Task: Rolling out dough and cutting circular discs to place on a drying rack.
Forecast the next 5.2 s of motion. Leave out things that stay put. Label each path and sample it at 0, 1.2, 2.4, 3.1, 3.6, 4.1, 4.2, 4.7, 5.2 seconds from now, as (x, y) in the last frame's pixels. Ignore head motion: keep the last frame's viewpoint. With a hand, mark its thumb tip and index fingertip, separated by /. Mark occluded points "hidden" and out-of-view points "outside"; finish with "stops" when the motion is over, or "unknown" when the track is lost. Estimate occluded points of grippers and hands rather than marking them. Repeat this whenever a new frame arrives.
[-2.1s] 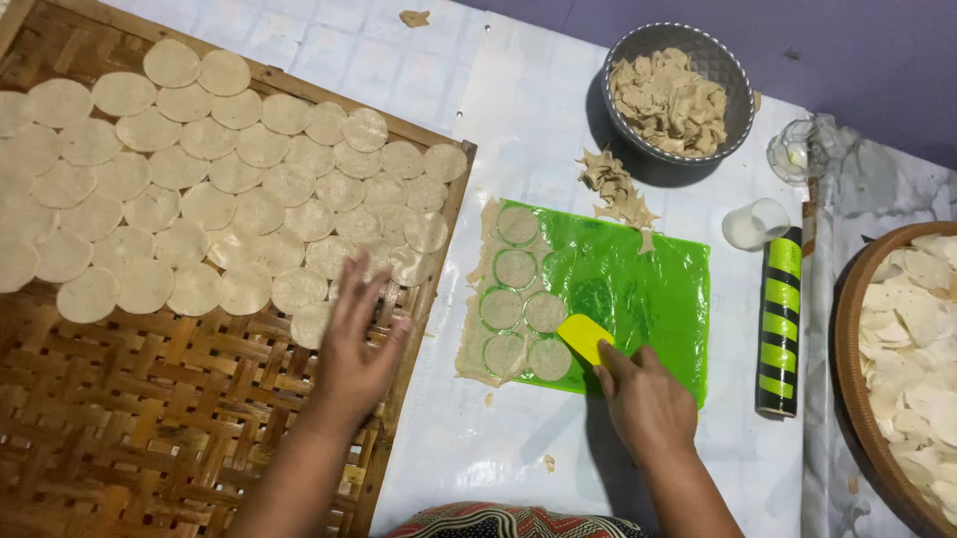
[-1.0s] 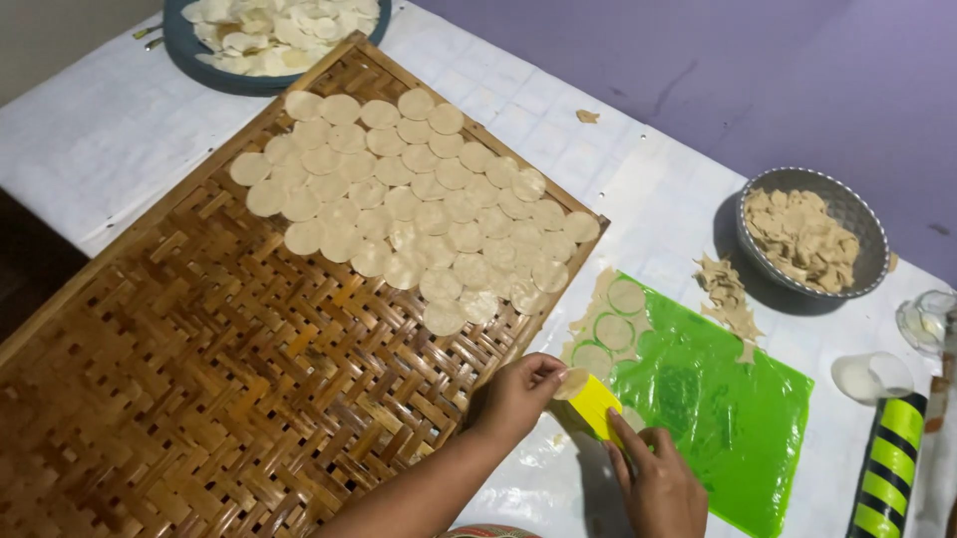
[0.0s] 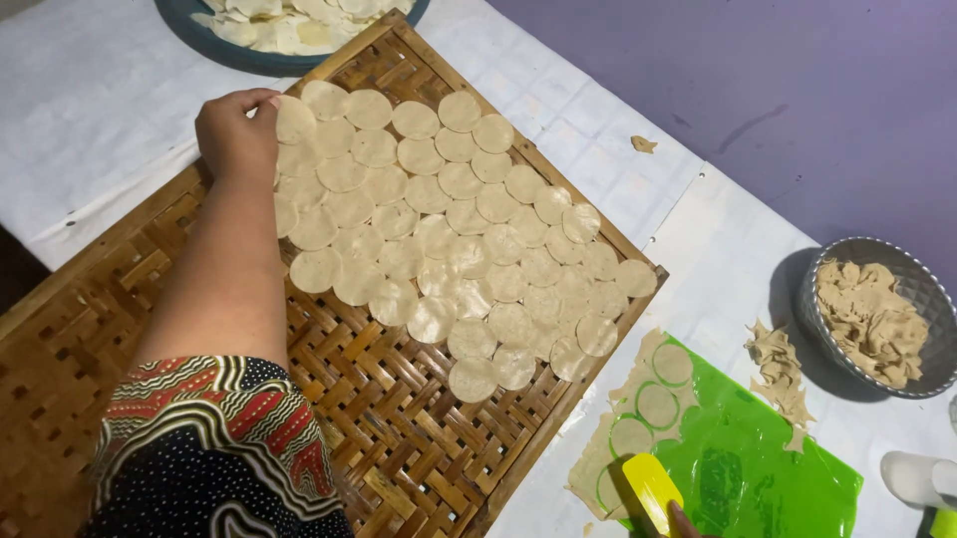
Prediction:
yellow spatula: (653, 492) outside outside hidden hidden outside outside outside (743, 476)
round dough disc: (292, 120) hidden (264, 142) stops
round dough disc: outside outside (609, 452) (393, 110) (406, 107) (410, 124) stops
left hand: (269, 107)/(274, 101) (579, 485)/(589, 442) (601, 440)/(600, 427) (391, 107)/(392, 97) (393, 94)/(397, 85) (514, 204)/(521, 171) (575, 337)/(601, 311) outside outside
right hand: (661, 516)/(679, 490) outside outside unknown

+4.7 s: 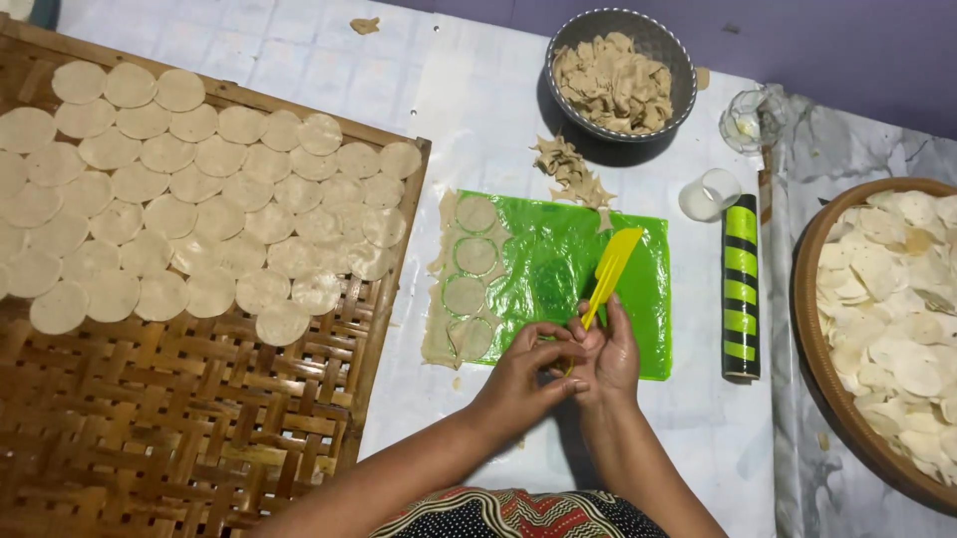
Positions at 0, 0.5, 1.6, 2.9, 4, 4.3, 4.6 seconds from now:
yellow spatula: (610, 272) (549, 242) (518, 282) (502, 331) (549, 344) stops
strip of dough trimmings: (440, 288) (440, 288) (436, 296) (438, 318) (431, 281) (433, 273) (433, 251)
left hand: (580, 389)/(586, 358) (474, 369)/(475, 363) (442, 364)/(453, 375) (429, 346)/(432, 329) (412, 307)/(414, 297) (422, 314)/(420, 299) (419, 264)/(419, 246)
right hand: (616, 301)/(599, 297) (561, 274)/(575, 242) (534, 311)/(536, 282) (530, 367)/(530, 328) (563, 380)/(569, 353) stops

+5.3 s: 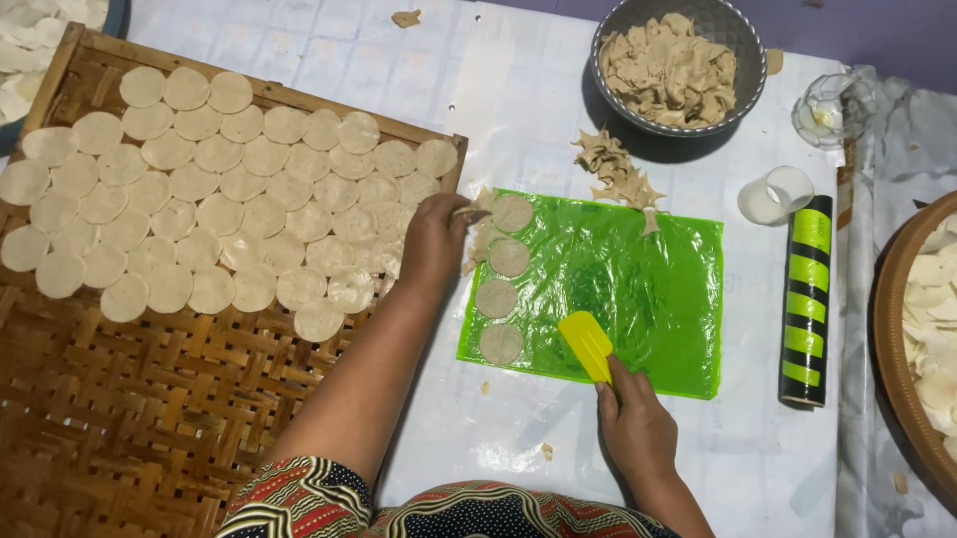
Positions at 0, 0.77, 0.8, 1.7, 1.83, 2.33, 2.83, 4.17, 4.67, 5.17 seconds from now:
yellow spatula: (588, 345) (588, 342) (588, 343) (605, 342) (614, 341) (575, 348) (537, 376) hidden hidden (572, 311)
round dough disc: (501, 344) (501, 344) (501, 344) (501, 344) (501, 344) (501, 344) (501, 344) (77, 128) (102, 72) (112, 99)
strip of dough trimmings: (478, 220) (489, 207) (490, 208) (604, 161) (604, 156) hidden hidden hidden hidden hidden
left hand: (464, 215)/(469, 205) (473, 214)/(477, 207) (473, 216)/(477, 209) (594, 160)/(597, 152) (601, 171)/(607, 153) (478, 243)/(488, 230) (518, 394)/(494, 345) (50, 117)/(43, 107) (50, 60)/(68, 61) (82, 72)/(44, 50)
right hand: (605, 388)/(616, 360) (606, 387)/(616, 359) (606, 387)/(617, 359) (619, 388)/(628, 360) (627, 387)/(636, 360) (592, 392)/(599, 355) (568, 405)/(564, 374) unknown

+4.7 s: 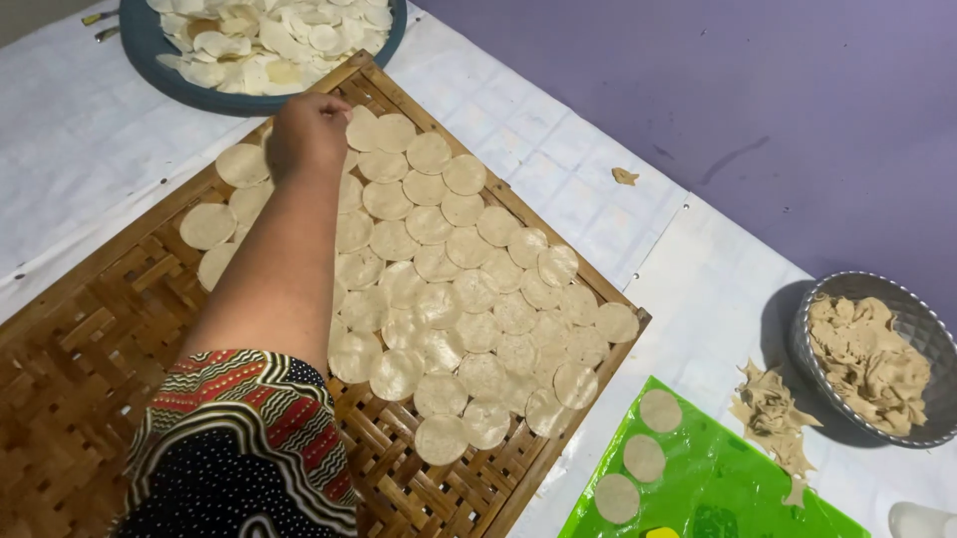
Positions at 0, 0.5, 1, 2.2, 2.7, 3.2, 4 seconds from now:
yellow spatula: hidden outside outside hidden hidden outside (700, 510)
round dough disc: (359, 127) (344, 155) stops
round dough disc: (644, 457) (644, 457) (644, 457) (361, 198) (310, 133) (296, 150) (296, 150)
left hand: (339, 114)/(352, 120) (356, 133)/(339, 104) (620, 480)/(632, 446) (354, 207)/(359, 198) (288, 119)/(292, 119) (291, 113)/(271, 110) (651, 507)/(667, 454)

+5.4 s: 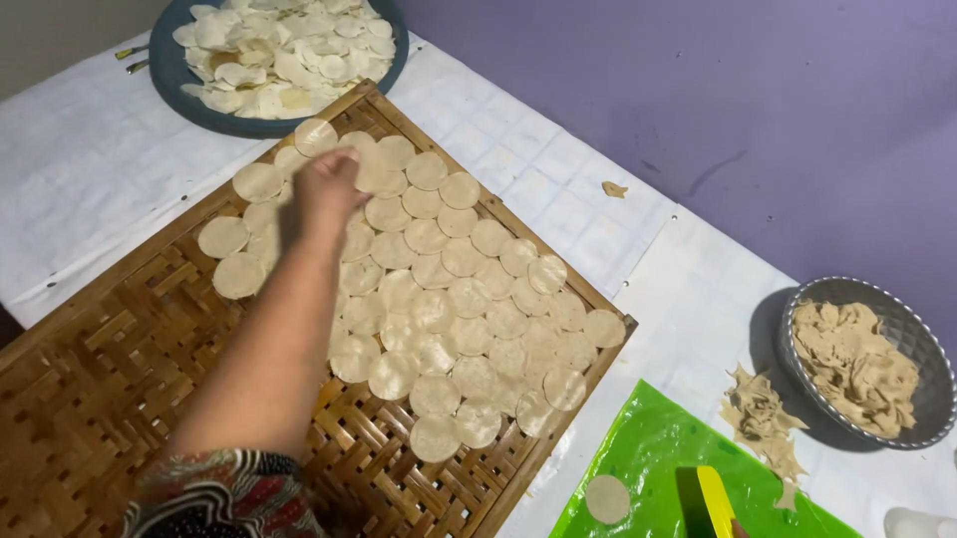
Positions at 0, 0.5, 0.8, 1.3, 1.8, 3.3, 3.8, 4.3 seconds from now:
yellow spatula: hidden hidden hidden (710, 527) outside hidden hidden outside
round dough disc: (366, 172) (394, 120) (385, 111) (368, 127) stops
round dough disc: (607, 498) (607, 498) (607, 498) (607, 498) (607, 498) (344, 130) (335, 128) hidden
left hand: (354, 161)/(359, 160) (386, 103)/(389, 105) (368, 91)/(377, 89) (480, 223)/(482, 184) outside/(616, 502) (330, 110)/(329, 96) (315, 110)/(320, 102) (461, 178)/(454, 131)

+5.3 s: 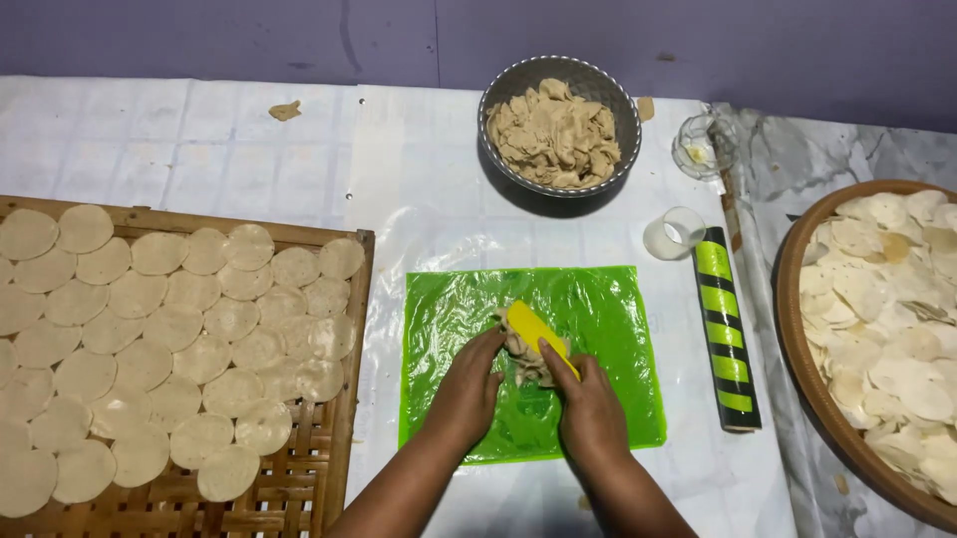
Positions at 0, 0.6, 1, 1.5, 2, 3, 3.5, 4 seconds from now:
yellow spatula: (537, 335) (664, 381) (663, 372) stops
green and black striped rolling pin: (724, 329) (724, 329) (699, 308) (547, 337) (513, 324) (525, 381) (522, 325) (527, 354)
clump of dough scraps: (526, 353) (539, 354) (548, 356) (521, 340) stops
left hand: (499, 374)/(506, 331) (567, 327)/(535, 278) (556, 323)/(528, 281) (462, 321)/(445, 269) (457, 298)/(442, 268) (489, 387)/(468, 342) (481, 270)/(461, 240) (482, 328)/(466, 295)
right hand: (573, 385)/(546, 344) (677, 400)/(691, 364) (683, 357)/(720, 343) (620, 393)/(617, 339) (539, 294)/(547, 266) (557, 401)/(579, 339) (544, 277)/(554, 243) (556, 319)/(562, 287)

